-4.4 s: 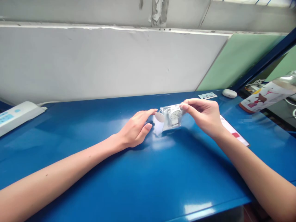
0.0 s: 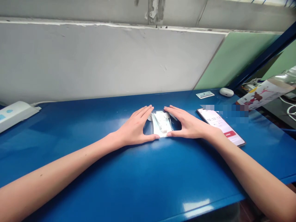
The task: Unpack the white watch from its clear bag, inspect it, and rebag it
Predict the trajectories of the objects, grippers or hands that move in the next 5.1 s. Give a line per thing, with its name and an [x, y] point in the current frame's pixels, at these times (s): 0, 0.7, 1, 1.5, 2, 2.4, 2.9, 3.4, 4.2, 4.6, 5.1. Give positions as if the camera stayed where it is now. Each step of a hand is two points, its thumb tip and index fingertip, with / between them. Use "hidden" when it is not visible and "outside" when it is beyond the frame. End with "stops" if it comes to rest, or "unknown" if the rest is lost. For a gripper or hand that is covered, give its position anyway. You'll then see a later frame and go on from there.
white wristwatch: [160, 117] [160, 117] [160, 117] [161, 117] [164, 123] [165, 122] [167, 121] [167, 122] hidden hidden hidden
left hand: [159, 138]/[154, 108] [158, 138]/[155, 112] [159, 139]/[155, 112] [155, 133]/[155, 111] [158, 134]/[152, 116] [158, 135]/[153, 114] [158, 135]/[152, 115] [157, 135]/[152, 116] [154, 126]/[150, 104] [156, 134]/[155, 117] [158, 131]/[149, 115]
right hand: [168, 137]/[165, 109] [169, 137]/[165, 109] [169, 137]/[166, 110] [169, 126]/[164, 111] [170, 125]/[165, 113] [172, 133]/[165, 112] [174, 131]/[168, 109] [174, 134]/[167, 111] [172, 116]/[168, 110] [172, 119]/[168, 113] [173, 132]/[167, 111]

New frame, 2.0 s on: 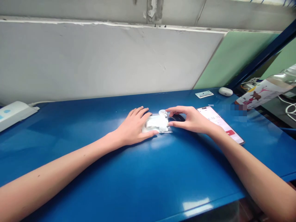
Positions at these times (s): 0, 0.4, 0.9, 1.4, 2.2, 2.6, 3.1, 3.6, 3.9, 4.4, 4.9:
left hand: [158, 133]/[152, 115] [158, 134]/[152, 114] [157, 134]/[152, 115] [156, 135]/[152, 116] [153, 126]/[150, 104] [156, 134]/[154, 116] [158, 131]/[148, 115] [157, 134]/[151, 115] stops
right hand: [169, 125]/[165, 113] [171, 132]/[165, 111] [174, 131]/[168, 108] [174, 133]/[166, 111] [172, 116]/[168, 109] [171, 118]/[167, 113] [173, 131]/[167, 111] [174, 132]/[168, 110] [173, 135]/[166, 112] [168, 134]/[164, 111] [164, 125]/[159, 114]

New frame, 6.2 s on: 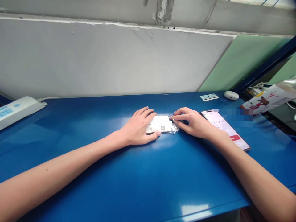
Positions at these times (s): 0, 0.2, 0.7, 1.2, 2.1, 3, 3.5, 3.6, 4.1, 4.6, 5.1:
white wristwatch: hidden hidden hidden hidden hidden [175, 121] [174, 121] [175, 121] [181, 114] [193, 98] [184, 105]
left hand: [159, 134]/[156, 115] [160, 133]/[157, 116] [160, 131]/[158, 117] [159, 131]/[157, 118] [159, 131]/[158, 118] [159, 130]/[156, 118] [159, 131]/[157, 118] [159, 131]/[158, 118] [159, 130]/[157, 117] [159, 133]/[158, 119] [158, 119]/[152, 94]
right hand: [176, 122]/[169, 119] [174, 125]/[169, 119] [171, 129]/[167, 124] [171, 125]/[167, 123] [172, 128]/[168, 120] [177, 126]/[180, 124] [172, 127]/[169, 120] [172, 127]/[170, 122] [179, 119]/[175, 114] [194, 101]/[188, 97] [184, 108]/[179, 104]

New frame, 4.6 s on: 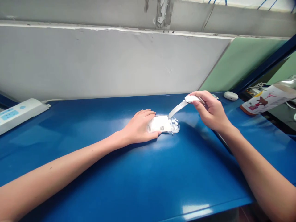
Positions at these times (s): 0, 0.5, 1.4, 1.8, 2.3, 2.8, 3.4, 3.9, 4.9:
white wristwatch: [193, 99] [185, 106] [162, 87] [158, 94] [158, 98] [159, 94] [158, 96] [159, 96] [160, 95]
left hand: [160, 133]/[159, 120] [159, 119]/[154, 95] [171, 111]/[177, 122] [168, 116]/[178, 126] [167, 119]/[174, 122] [164, 116]/[174, 124] [162, 116]/[175, 126] [163, 117]/[174, 125] [168, 117]/[172, 118]
right hand: [194, 102]/[189, 98] [184, 108]/[179, 105] [163, 76]/[149, 91] [162, 80]/[145, 95] [156, 90]/[143, 97] [159, 86]/[144, 96] [158, 86]/[143, 97] [156, 86]/[142, 92] [158, 81]/[151, 89]

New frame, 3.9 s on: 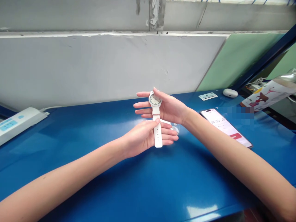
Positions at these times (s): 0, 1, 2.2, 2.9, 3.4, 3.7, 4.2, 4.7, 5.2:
white wristwatch: [155, 99] [157, 97] [156, 97] [155, 99] [160, 93] [167, 84] [157, 96] [156, 102] [157, 107]
left hand: [161, 120]/[172, 128] [166, 120]/[170, 121] [163, 120]/[170, 121] [164, 121]/[173, 125] [158, 112]/[172, 124] [143, 106]/[164, 115] [158, 114]/[165, 113] [163, 116]/[169, 119] [164, 118]/[170, 122]
right hand: [152, 89]/[138, 96] [153, 84]/[147, 92] [151, 95]/[142, 97] [153, 92]/[142, 100] [162, 87]/[149, 89] [169, 72]/[167, 79] [153, 86]/[147, 89] [153, 93]/[148, 98] [154, 88]/[144, 100]

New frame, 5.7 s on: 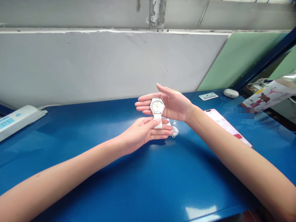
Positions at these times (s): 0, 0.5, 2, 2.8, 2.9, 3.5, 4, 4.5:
white wristwatch: [157, 107] [156, 105] [179, 121] [172, 123] [172, 122] hidden hidden hidden
left hand: [164, 119]/[169, 123] [152, 113]/[156, 108] [161, 133]/[159, 119] [161, 135]/[159, 121] [161, 134]/[160, 121] [161, 134]/[159, 120] stops
right hand: [154, 84]/[142, 100] [162, 112]/[155, 104] [185, 124]/[179, 120] [181, 126]/[173, 124] [182, 127]/[173, 124] [184, 124]/[174, 125] [173, 133]/[164, 129] [178, 129]/[168, 127]

